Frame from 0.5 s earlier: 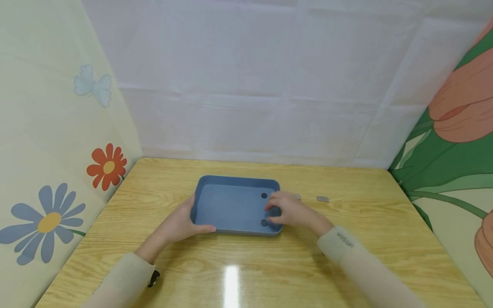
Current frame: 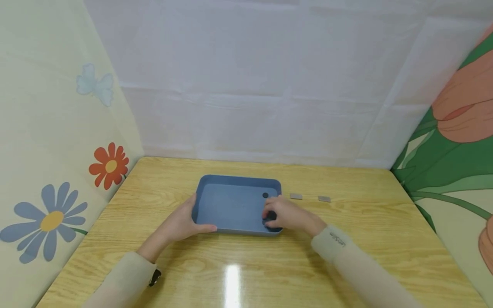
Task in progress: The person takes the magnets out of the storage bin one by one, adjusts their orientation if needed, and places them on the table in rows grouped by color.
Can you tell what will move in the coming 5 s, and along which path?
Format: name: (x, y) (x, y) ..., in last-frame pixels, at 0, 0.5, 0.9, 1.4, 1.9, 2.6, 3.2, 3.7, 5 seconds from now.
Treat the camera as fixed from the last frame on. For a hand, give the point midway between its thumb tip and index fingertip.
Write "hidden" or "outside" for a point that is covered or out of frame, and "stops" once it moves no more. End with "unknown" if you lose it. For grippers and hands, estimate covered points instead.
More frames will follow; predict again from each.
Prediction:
round black magnet: (265, 222) (263, 212) (261, 205) (277, 204) (314, 204) (313, 211) (312, 213) stops
right hand: (256, 223) (253, 215) (251, 208) (268, 207) (304, 207) (304, 213) (303, 214) (285, 200) (258, 196)

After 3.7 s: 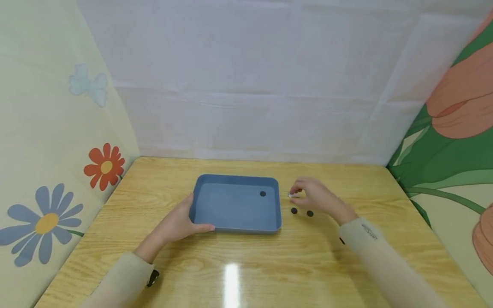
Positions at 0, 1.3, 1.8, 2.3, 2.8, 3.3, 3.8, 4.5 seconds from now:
round black magnet: (263, 193) (263, 193) (261, 196) (259, 194) (267, 192) (303, 196) (333, 201) (327, 211)
right hand: (283, 199) (255, 195) (253, 199) (251, 196) (259, 195) (295, 199) (325, 204) (319, 213)

